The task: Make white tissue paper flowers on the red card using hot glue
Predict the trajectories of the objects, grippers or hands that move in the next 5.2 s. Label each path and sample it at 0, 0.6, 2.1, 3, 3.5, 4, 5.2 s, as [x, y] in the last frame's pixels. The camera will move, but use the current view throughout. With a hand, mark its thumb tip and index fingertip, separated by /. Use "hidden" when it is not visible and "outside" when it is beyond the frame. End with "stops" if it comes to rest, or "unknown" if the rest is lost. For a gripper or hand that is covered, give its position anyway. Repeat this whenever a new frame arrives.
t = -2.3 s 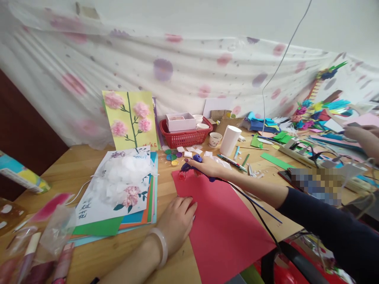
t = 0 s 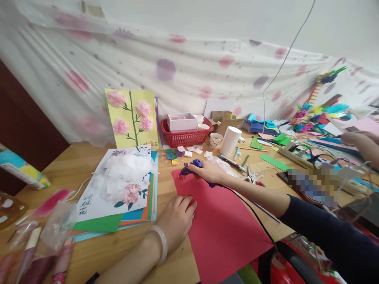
blue hot glue gun: [195, 167] [195, 167] [198, 169] [199, 170] [203, 170] [205, 167] [206, 164]
right hand: [184, 165]/[197, 182] [185, 163]/[195, 182] [188, 166]/[200, 184] [190, 165]/[199, 184] [193, 165]/[203, 185] [195, 161]/[205, 181] [196, 159]/[204, 177]

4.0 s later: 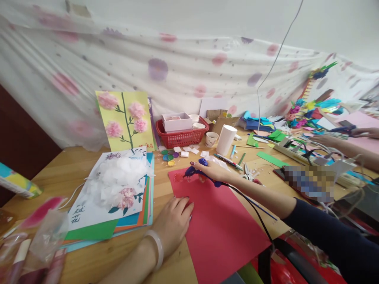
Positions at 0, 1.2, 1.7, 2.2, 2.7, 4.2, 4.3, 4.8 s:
blue hot glue gun: [201, 166] [201, 163] [201, 165] [201, 169] [202, 166] [195, 162] stops
right hand: [191, 162]/[202, 181] [191, 159]/[201, 177] [192, 162]/[203, 180] [191, 165]/[202, 184] [193, 161]/[202, 180] [186, 157]/[190, 173] stops

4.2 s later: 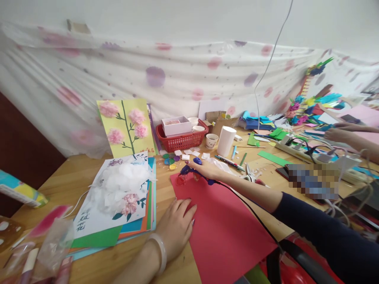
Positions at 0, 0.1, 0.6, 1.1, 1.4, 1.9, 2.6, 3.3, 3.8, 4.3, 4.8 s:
right hand: [187, 160]/[191, 176] [187, 159]/[192, 175] [187, 159]/[190, 174] [184, 162]/[190, 177] [182, 165]/[188, 180] [182, 168]/[195, 185] [181, 169]/[195, 187] [188, 170]/[202, 186] [184, 169]/[199, 186] [187, 168]/[201, 185] [190, 166]/[202, 184]

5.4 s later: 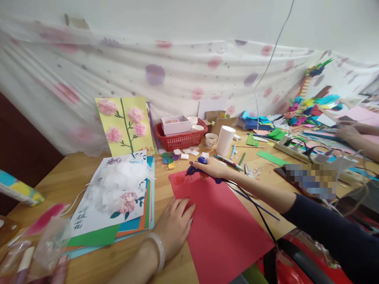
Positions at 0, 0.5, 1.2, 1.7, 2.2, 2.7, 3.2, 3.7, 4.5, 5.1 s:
blue hot glue gun: [200, 165] [196, 163] [197, 164] [201, 168] [194, 165] [191, 165] [189, 164] [186, 167] stops
right hand: [190, 162]/[202, 179] [186, 159]/[199, 177] [187, 161]/[200, 177] [190, 166]/[203, 182] [184, 162]/[197, 178] [181, 162]/[190, 175] [180, 162]/[188, 175] [175, 166]/[180, 176] [176, 167]/[188, 181] [177, 167]/[187, 180]

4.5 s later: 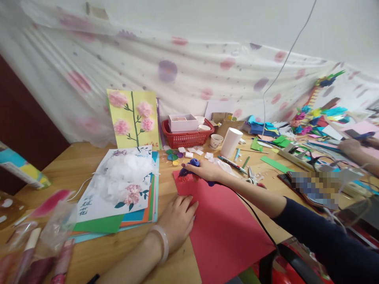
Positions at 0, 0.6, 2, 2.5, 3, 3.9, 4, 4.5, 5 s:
blue hot glue gun: [193, 166] [193, 166] [204, 167] [202, 166] [200, 157] [266, 158] [277, 164] [285, 175] [278, 172]
left hand: [192, 215]/[197, 204] [193, 215]/[197, 204] [193, 215]/[197, 204] [192, 215]/[197, 204] [192, 215]/[197, 204] [189, 215]/[197, 204] [188, 215]/[198, 205] [187, 215]/[199, 204] [194, 228]/[197, 209]
right hand: [182, 163]/[193, 179] [183, 163]/[192, 178] [193, 164]/[206, 183] [192, 162]/[203, 181] [189, 157]/[199, 173] [255, 151]/[252, 158] [265, 157]/[263, 165] [276, 167]/[278, 180] unknown

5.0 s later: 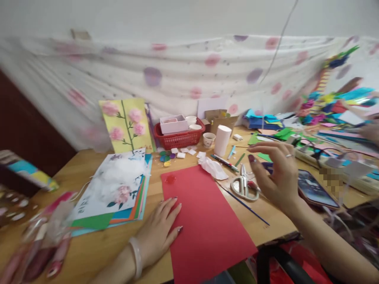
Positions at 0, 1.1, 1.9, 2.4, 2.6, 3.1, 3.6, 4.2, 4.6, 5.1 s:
small white tissue paper square: hidden hidden hidden hidden hidden [141, 166] [182, 185] [184, 188] [182, 188] [181, 190]
left hand: [176, 225]/[182, 207] [146, 171]/[148, 171] [146, 171]/[147, 171] [145, 173]/[145, 174] [143, 174]/[144, 175] [138, 172]/[143, 173] [174, 188]/[181, 186] [180, 192]/[181, 192] [180, 190]/[178, 180] [184, 192]/[182, 188]

